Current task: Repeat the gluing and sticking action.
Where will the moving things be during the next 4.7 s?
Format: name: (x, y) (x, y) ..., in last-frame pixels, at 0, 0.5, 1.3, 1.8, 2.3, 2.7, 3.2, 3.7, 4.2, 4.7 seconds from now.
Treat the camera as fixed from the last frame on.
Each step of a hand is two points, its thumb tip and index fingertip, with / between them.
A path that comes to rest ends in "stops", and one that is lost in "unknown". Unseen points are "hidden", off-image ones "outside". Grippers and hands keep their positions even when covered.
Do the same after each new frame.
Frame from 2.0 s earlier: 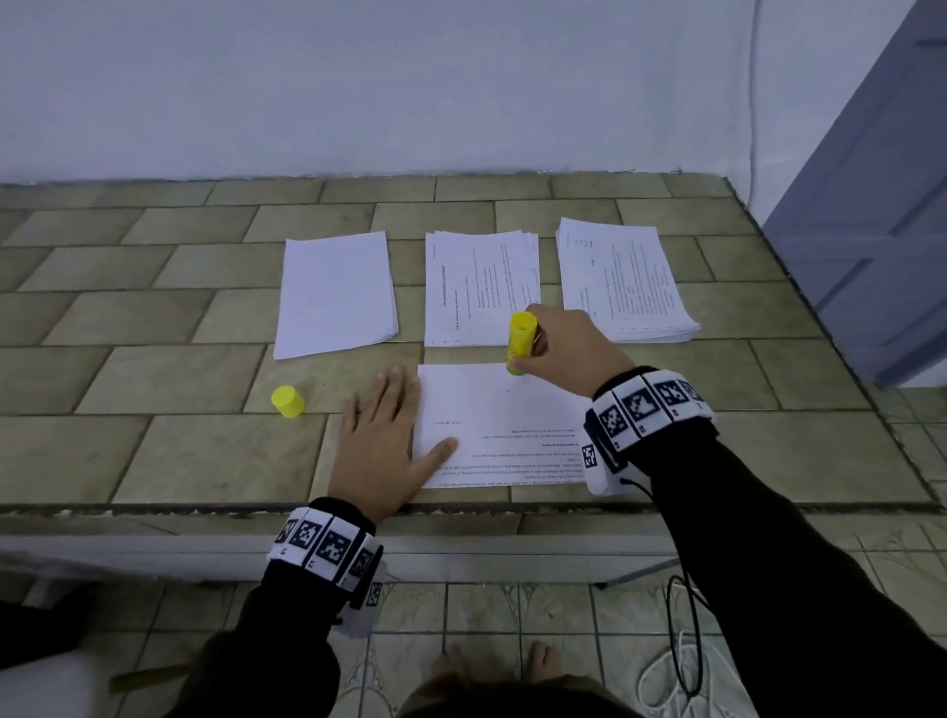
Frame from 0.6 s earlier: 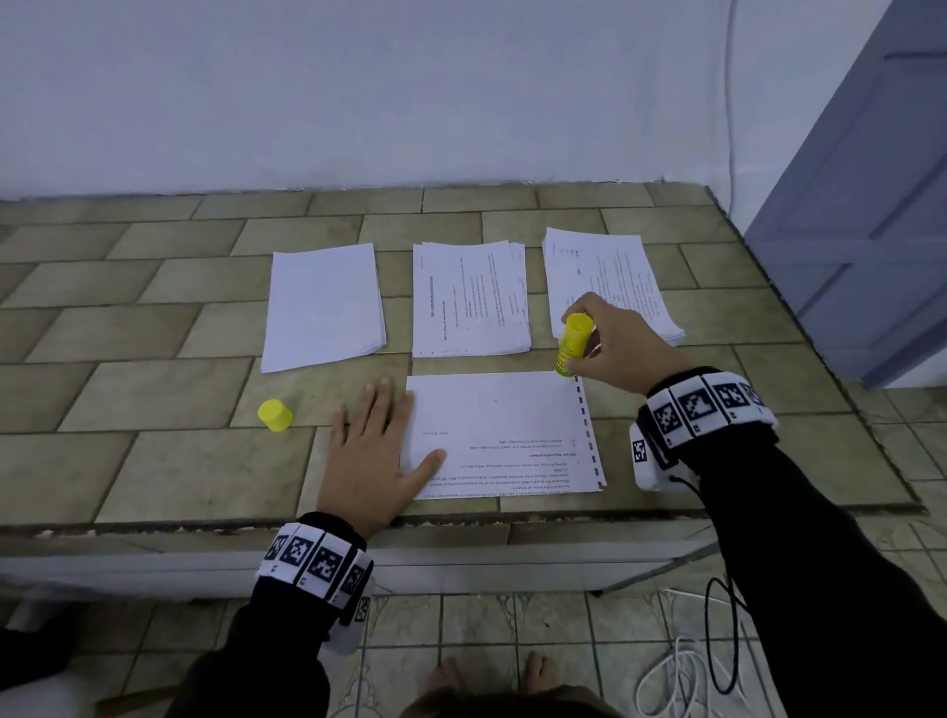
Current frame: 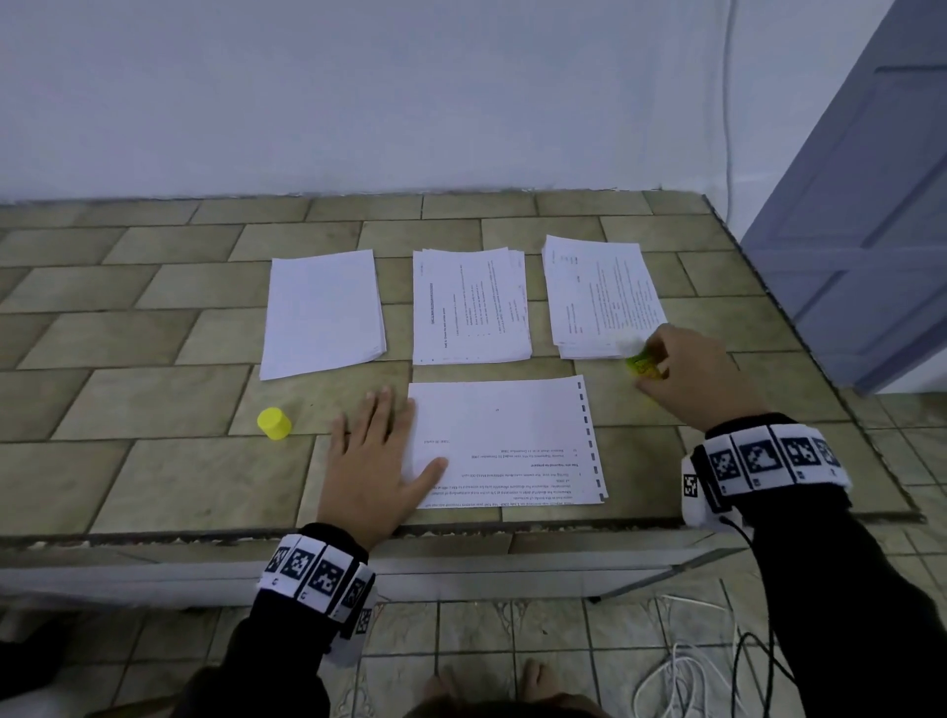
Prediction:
yellow glue stick: (644, 363) (661, 358) stops
text-printed sheet: (604, 295) (604, 295) (604, 290) (582, 289) (485, 411) (506, 410) (502, 437) stops
left hand: (439, 456)/(409, 396) (440, 456)/(408, 397) (421, 441)/(402, 393) (418, 437)/(400, 390) (374, 388)/(395, 390) (427, 437)/(440, 418) (425, 442)/(437, 425) (433, 452)/(433, 432) (431, 455)/(431, 439) (432, 456)/(428, 428)
right hand: (631, 377)/(645, 356) (646, 372)/(678, 347) (571, 323)/(583, 313) (569, 302)/(577, 286) (545, 430)/(535, 408) (591, 428)/(575, 405) (583, 444)/(569, 423) stops

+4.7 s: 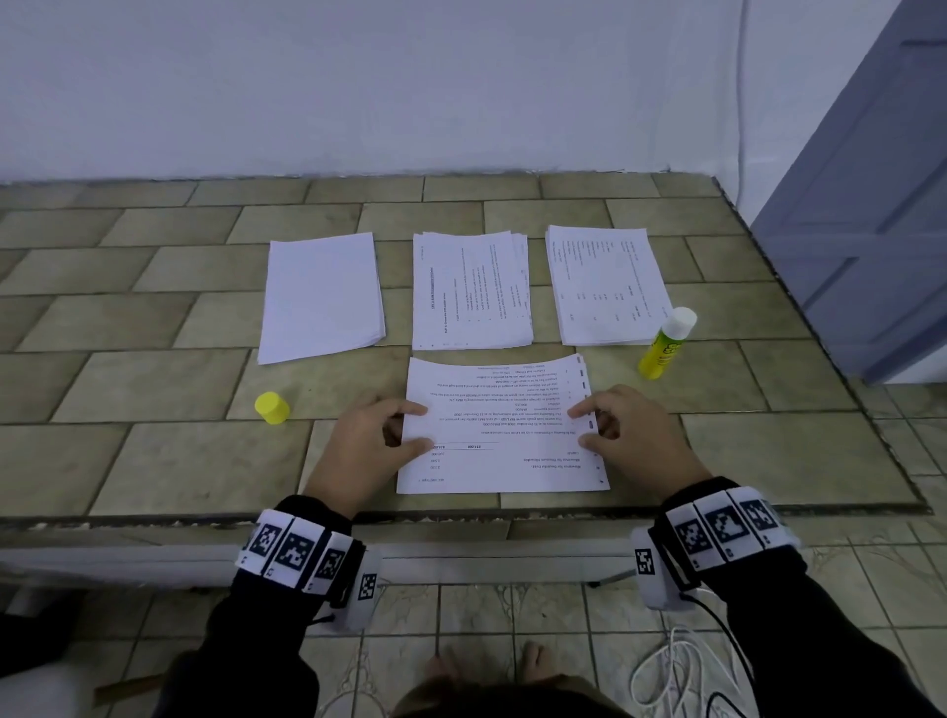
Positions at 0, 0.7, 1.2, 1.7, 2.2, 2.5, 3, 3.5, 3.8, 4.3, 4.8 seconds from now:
text-printed sheet: (500, 425) (501, 435) (501, 435) (501, 435) (501, 435) (501, 435) (501, 435) (501, 435) (509, 446) (506, 425) (489, 290)
left hand: (431, 442)/(427, 414) (457, 421)/(440, 379) (456, 424)/(439, 381) (456, 424)/(438, 389) (447, 421)/(437, 385) (446, 422)/(437, 383) (444, 421)/(425, 379) (474, 437)/(427, 377) (480, 452)/(431, 380) (472, 435)/(402, 361) (471, 434)/(417, 365)
right hand: (580, 436)/(569, 415) (518, 459)/(524, 413) (566, 408)/(582, 363) (470, 441)/(486, 395) (476, 432)/(494, 378) (494, 430)/(509, 377) (456, 444)/(470, 392) (546, 413)/(567, 367) (545, 406)/(548, 352) (578, 366)/(580, 378) (539, 292)/(539, 295)

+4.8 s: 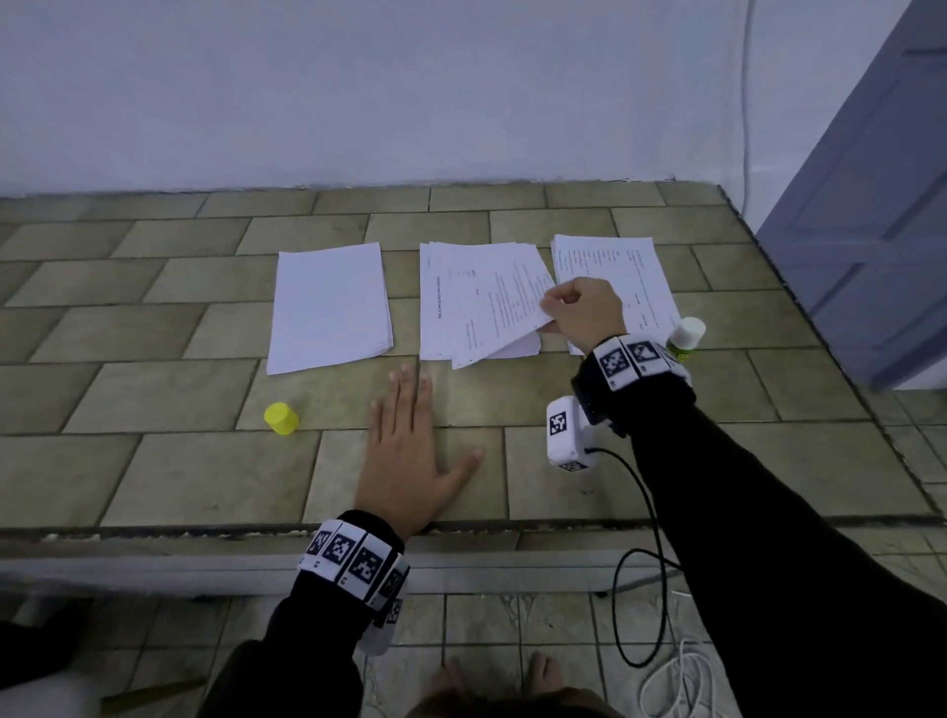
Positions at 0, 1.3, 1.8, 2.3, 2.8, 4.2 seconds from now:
yellow glue stick: (682, 343) (682, 343) (676, 355) (675, 351) (672, 351) (561, 375)
blank punched sheet: (330, 306) (330, 306) (330, 306) (331, 299) (403, 252) (508, 441)
left hand: (479, 445)/(424, 375) (449, 388)/(424, 340) (380, 332)/(329, 315) (368, 323)/(336, 323) (411, 294)/(389, 277) (460, 464)/(426, 433)
right hand: (546, 302)/(546, 305) (593, 306)/(597, 273) (643, 342)/(700, 307) (646, 346)/(673, 337) (653, 369)/(672, 343) (550, 383)/(554, 361)

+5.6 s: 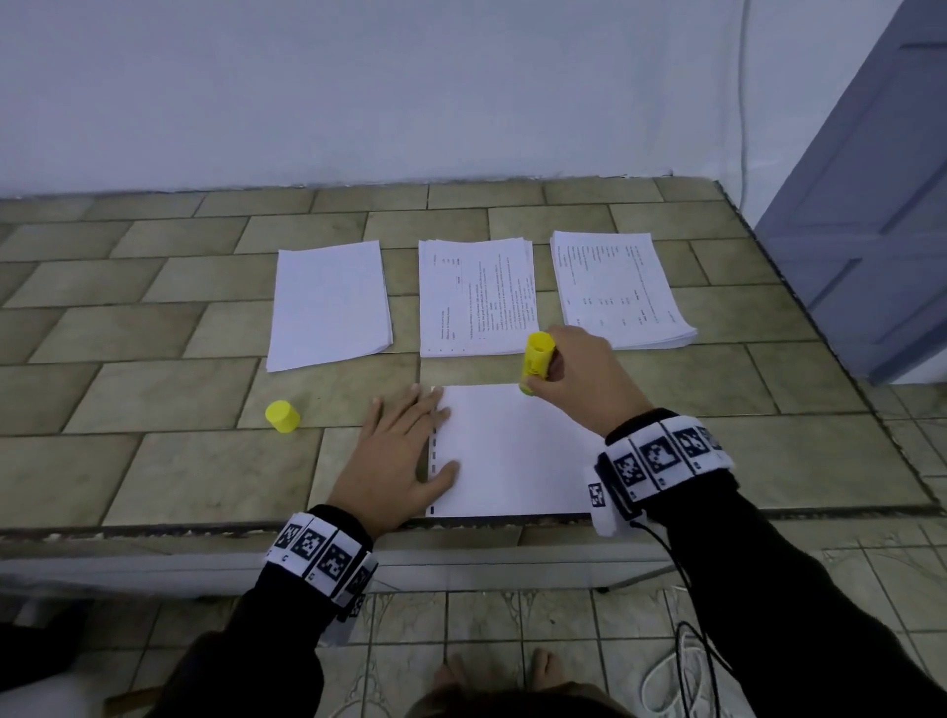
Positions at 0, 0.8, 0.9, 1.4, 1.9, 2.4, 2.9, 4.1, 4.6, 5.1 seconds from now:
yellow glue stick: (536, 363) (473, 400) (458, 404) (513, 405) (621, 397) (444, 467) (525, 459) (442, 457) (461, 364) (534, 431)
left hand: (455, 458)/(449, 406) (473, 473)/(451, 400) (474, 471)/(453, 397) (470, 474)/(449, 402) (454, 453)/(449, 403) (442, 451)/(449, 404) (445, 444)/(447, 403) (437, 443)/(447, 404) (432, 435)/(435, 389) (468, 470)/(448, 399)
right hand: (530, 382)/(546, 375) (459, 417)/(467, 392) (446, 422)/(455, 403) (500, 420)/(507, 409) (606, 409)/(615, 403) (436, 486)/(440, 465) (511, 473)/(514, 461) (436, 472)/(432, 446) (458, 385)/(466, 369) (527, 448)/(529, 437)

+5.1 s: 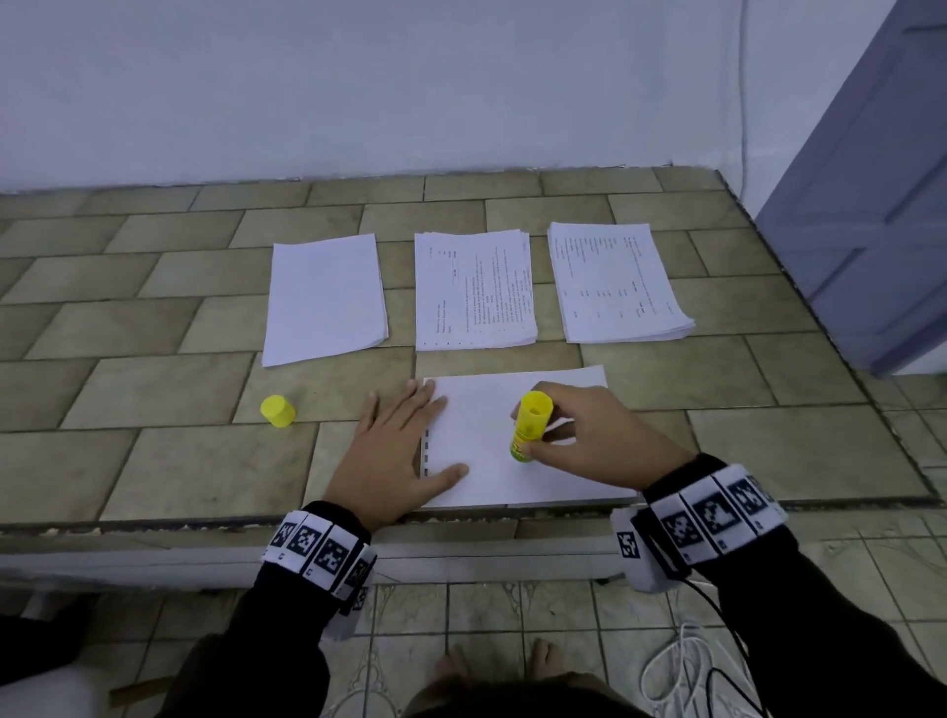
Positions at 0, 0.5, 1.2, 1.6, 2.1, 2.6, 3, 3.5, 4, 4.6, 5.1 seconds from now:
yellow glue stick: (530, 425) (516, 414) (578, 405) (606, 447) (595, 386) (603, 358) (629, 372) (691, 353) (704, 352) stops
sheet with printed table: (614, 281) (614, 281) (614, 281) (614, 281) (614, 281) (614, 281) (614, 281) (614, 281) (614, 281) (615, 280) (515, 264)
left hand: (464, 464)/(445, 393) (464, 463)/(445, 392) (462, 462)/(441, 391) (461, 461)/(440, 392) (460, 464)/(440, 392) (461, 464)/(440, 392) (460, 462)/(441, 391) (458, 462)/(439, 391) (449, 460)/(427, 388) (432, 449)/(425, 384) (408, 404)/(413, 374)
right hand: (522, 442)/(524, 431) (510, 430)/(515, 422) (568, 424)/(566, 408) (599, 469)/(586, 446) (589, 408)/(586, 394) (587, 375)/(586, 335) (635, 382)/(634, 360) (670, 367)/(701, 339) (578, 303)/(581, 278) (588, 318)/(598, 309) (552, 319)/(544, 292)

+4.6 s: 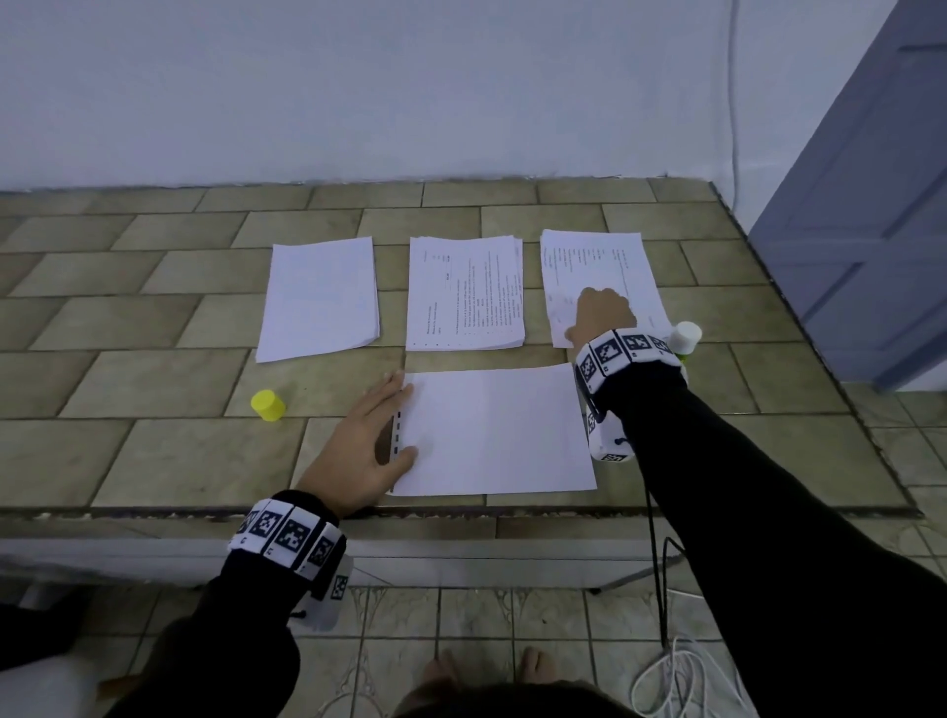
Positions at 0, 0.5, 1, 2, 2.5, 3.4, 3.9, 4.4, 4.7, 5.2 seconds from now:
sheet with printed table: (602, 286) (500, 267) (474, 386) (489, 408) (494, 429) stops
left hand: (415, 444)/(412, 382) (393, 400)/(399, 371) (406, 394)/(412, 353) (420, 401)/(429, 385) (428, 423)/(435, 401) (432, 431)/(433, 404) (432, 433)/(432, 406) (453, 407)/(434, 364) (452, 416)/(435, 372) (451, 418)/(432, 373)
right hand: (575, 322)/(586, 314) (536, 321)/(529, 295) (553, 417)/(527, 397) (568, 422)/(564, 385) (577, 448)/(563, 398) (583, 455)/(567, 422) (583, 456)/(567, 423) (586, 449)/(568, 419) (503, 421)/(512, 386) (545, 420)/(575, 381)

